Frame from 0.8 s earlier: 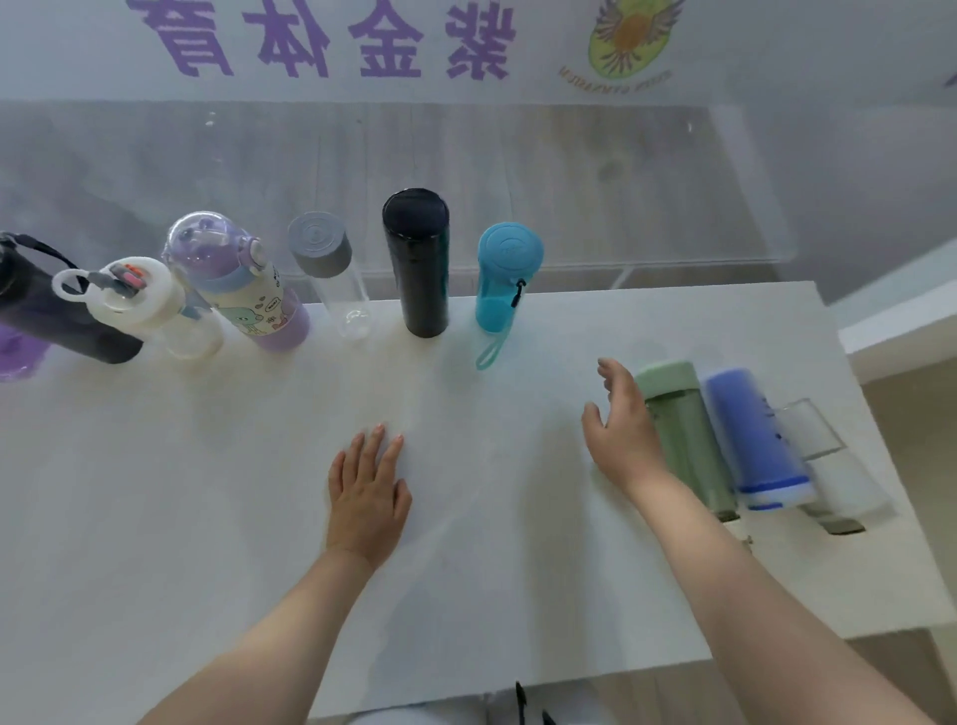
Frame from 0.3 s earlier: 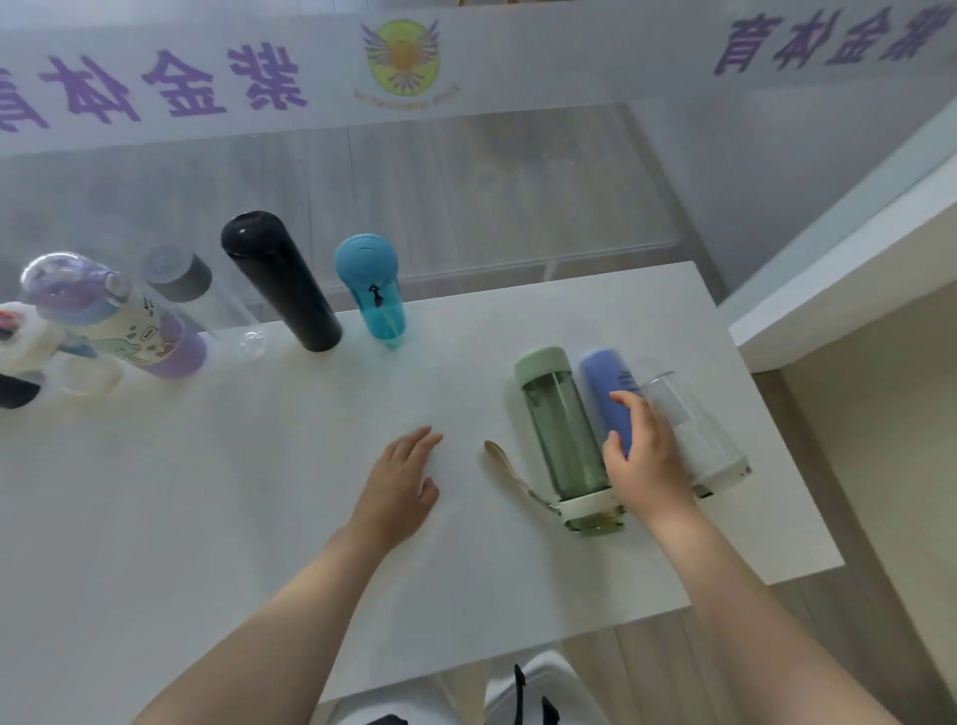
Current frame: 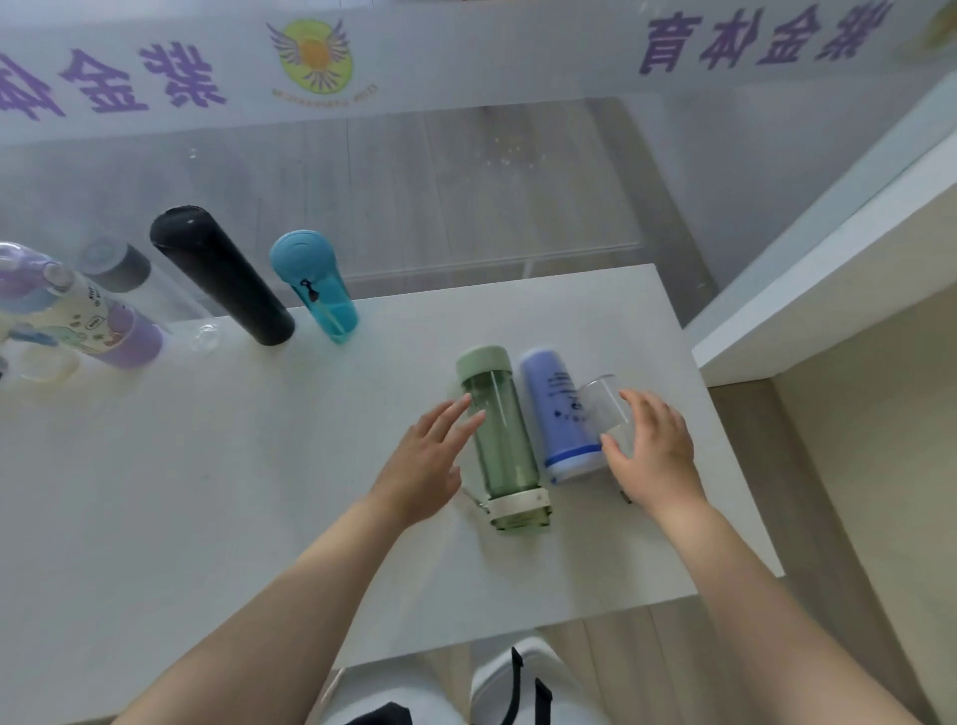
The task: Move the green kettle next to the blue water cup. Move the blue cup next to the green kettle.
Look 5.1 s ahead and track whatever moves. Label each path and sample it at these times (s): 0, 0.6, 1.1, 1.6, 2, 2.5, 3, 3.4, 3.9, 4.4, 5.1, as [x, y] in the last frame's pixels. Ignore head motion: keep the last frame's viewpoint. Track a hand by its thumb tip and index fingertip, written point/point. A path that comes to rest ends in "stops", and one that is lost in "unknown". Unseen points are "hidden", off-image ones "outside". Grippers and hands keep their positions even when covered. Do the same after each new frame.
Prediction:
green translucent kettle bottle: [502, 438] [502, 438] [504, 435] [488, 387] [437, 313] [406, 264] [407, 247] [407, 256] stops
left hand: [450, 466]/[478, 411] [485, 459]/[537, 431] [497, 480]/[523, 425] [493, 420]/[466, 347] [456, 360]/[418, 311] [423, 310]/[397, 279] [422, 297]/[396, 263] [426, 330]/[390, 300] [499, 429]/[499, 391] [589, 488]/[550, 425] [566, 454]/[537, 419]
right hand: [606, 436]/[626, 395] [603, 443]/[619, 396] [539, 487]/[535, 439] [482, 416]/[503, 341] [421, 331]/[440, 244] [386, 263]/[395, 181] [386, 246]/[395, 162] [439, 261]/[467, 191] [611, 412]/[580, 376] [602, 470]/[582, 420] [602, 444]/[588, 418]

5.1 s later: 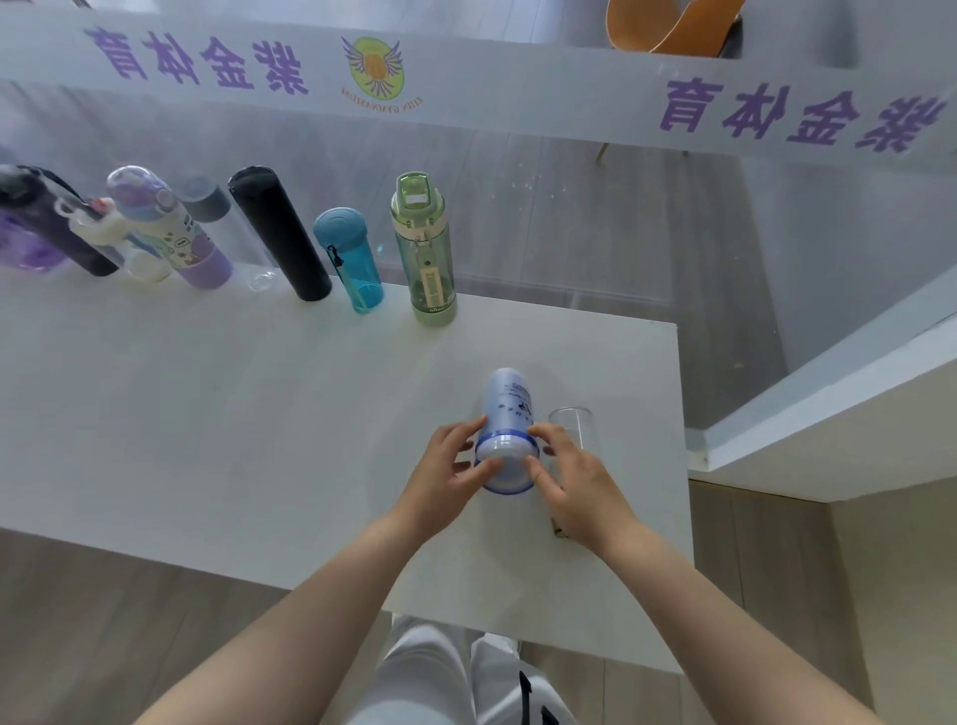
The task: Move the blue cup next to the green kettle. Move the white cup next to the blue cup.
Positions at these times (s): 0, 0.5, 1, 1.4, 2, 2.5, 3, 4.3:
lavender-blue cup with blue ring: [507, 429] [508, 413] [517, 382] [513, 318] [515, 280] stops
white and clear cup: [576, 456] [576, 456] [576, 456] [576, 456] [576, 456] [576, 456] [546, 469] [603, 312]
left hand: [496, 457]/[485, 420] [485, 387]/[495, 400] [519, 411]/[502, 363] [507, 340]/[496, 302] [500, 309]/[487, 273] [458, 426]/[452, 386] [450, 455]/[449, 423] [447, 460]/[449, 426]
right hand: [526, 456]/[527, 431] [502, 448]/[529, 379] [509, 399]/[542, 346] [502, 327]/[528, 287] [513, 286]/[551, 253] [590, 440]/[531, 403] [585, 483]/[523, 453] [578, 337]/[613, 324]

